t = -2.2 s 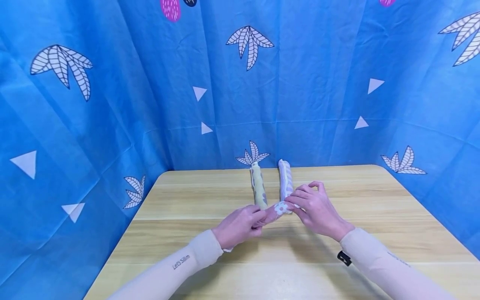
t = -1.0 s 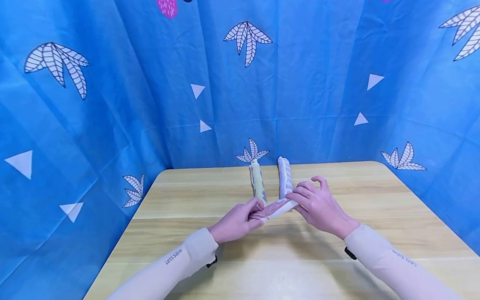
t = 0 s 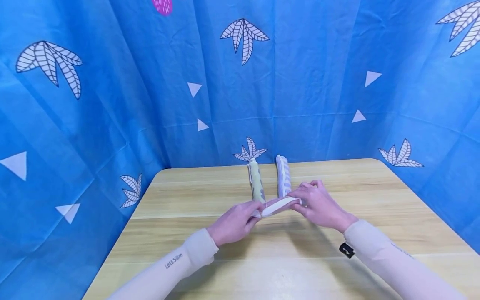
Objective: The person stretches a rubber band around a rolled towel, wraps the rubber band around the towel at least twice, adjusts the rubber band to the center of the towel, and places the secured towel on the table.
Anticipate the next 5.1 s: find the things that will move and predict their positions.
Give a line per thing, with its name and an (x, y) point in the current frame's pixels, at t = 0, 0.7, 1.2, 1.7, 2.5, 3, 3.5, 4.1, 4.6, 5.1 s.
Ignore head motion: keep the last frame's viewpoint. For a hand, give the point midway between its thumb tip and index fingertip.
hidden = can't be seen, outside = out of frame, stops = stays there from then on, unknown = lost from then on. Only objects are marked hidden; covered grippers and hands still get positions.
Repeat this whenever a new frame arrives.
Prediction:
pink floral rolled towel: (261, 211) (264, 217) (265, 221) (268, 226) (267, 218) (235, 197) (225, 191) (227, 188) (226, 188) (224, 176)
left hand: (260, 217) (262, 218) (261, 226) (262, 221) (251, 214) (227, 192) (223, 185) (224, 184) (225, 175) (241, 179)
right hand: (286, 203) (288, 201) (289, 198) (289, 200) (291, 188) (291, 194) (290, 198) (289, 201) (289, 206) (295, 211)

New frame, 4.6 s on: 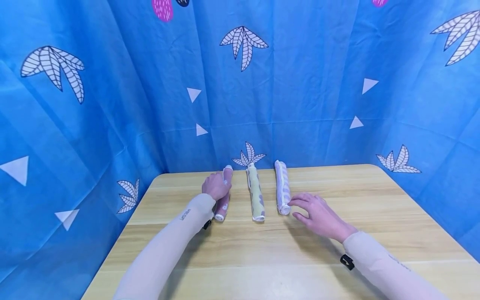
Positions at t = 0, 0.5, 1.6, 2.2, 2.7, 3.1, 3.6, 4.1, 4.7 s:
pink floral rolled towel: (224, 193) (221, 182) stops
yellow patterned rolled towel: (255, 193) (255, 193) (254, 193) (252, 186) (251, 188) (251, 196) (248, 206) (247, 209) (247, 212)
left hand: (223, 179) (239, 184) (251, 186) (252, 177) (254, 175) (256, 179) (261, 188) (262, 198) (260, 205)
right hand: (288, 210) (293, 216) (301, 219) (306, 219) (312, 217) (315, 210) (313, 204) (313, 204) (314, 196)

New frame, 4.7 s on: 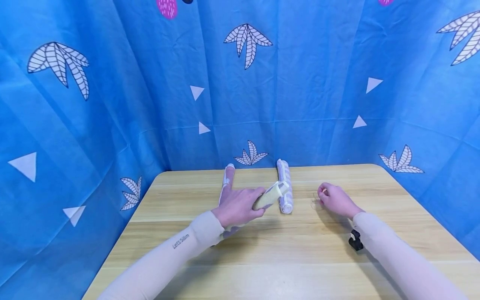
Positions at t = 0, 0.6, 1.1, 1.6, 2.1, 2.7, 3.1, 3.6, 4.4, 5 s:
yellow patterned rolled towel: (251, 210) (251, 214) (254, 216) (254, 219) (254, 219) (253, 218) (252, 218) (254, 218) (254, 219) (259, 222)
thin yellow rubber band: (319, 200) (317, 203) (313, 204) (310, 204) (306, 201) (310, 202) (305, 203) (301, 207) (298, 212) (289, 218)
left hand: (262, 204) (263, 211) (265, 214) (265, 217) (264, 217) (262, 216) (263, 216) (265, 216) (267, 217) (269, 227)
right hand: (316, 195) (318, 203) (310, 201) (309, 202) (304, 195) (307, 200) (302, 197) (297, 207) (292, 213) (280, 222)

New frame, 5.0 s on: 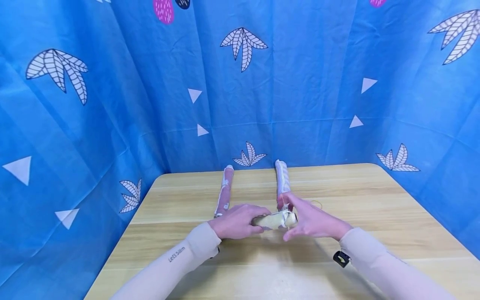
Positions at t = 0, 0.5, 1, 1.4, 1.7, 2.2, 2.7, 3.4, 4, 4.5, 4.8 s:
yellow patterned rolled towel: (257, 222) (260, 223) (256, 223) (247, 218) (252, 231) (251, 236) (249, 237) (243, 233) (245, 231) (243, 230) (247, 223)
thin yellow rubber band: (286, 217) (276, 211) (276, 212) (270, 206) (273, 209) (274, 208) (273, 211) (267, 209) (270, 213) (267, 215) (272, 212)
left hand: (267, 226) (270, 220) (271, 220) (260, 201) (265, 209) (263, 210) (268, 219) (266, 214) (269, 221) (266, 216) (270, 220)
right hand: (277, 221) (271, 220) (270, 217) (272, 217) (279, 201) (282, 197) (272, 206) (268, 225) (273, 216) (272, 218) (274, 210)

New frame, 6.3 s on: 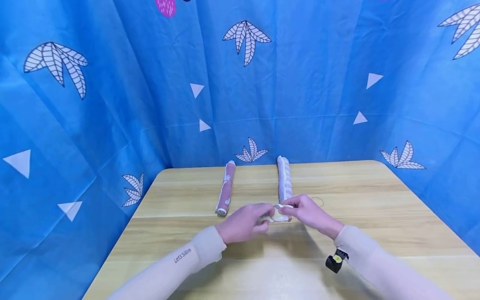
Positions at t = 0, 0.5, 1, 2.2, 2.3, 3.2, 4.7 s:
yellow patterned rolled towel: (251, 223) (249, 226) (252, 221) (253, 218) (253, 216) (249, 214) (254, 213)
left hand: (267, 223) (265, 215) (271, 216) (264, 221) (264, 218) (266, 215) (267, 213)

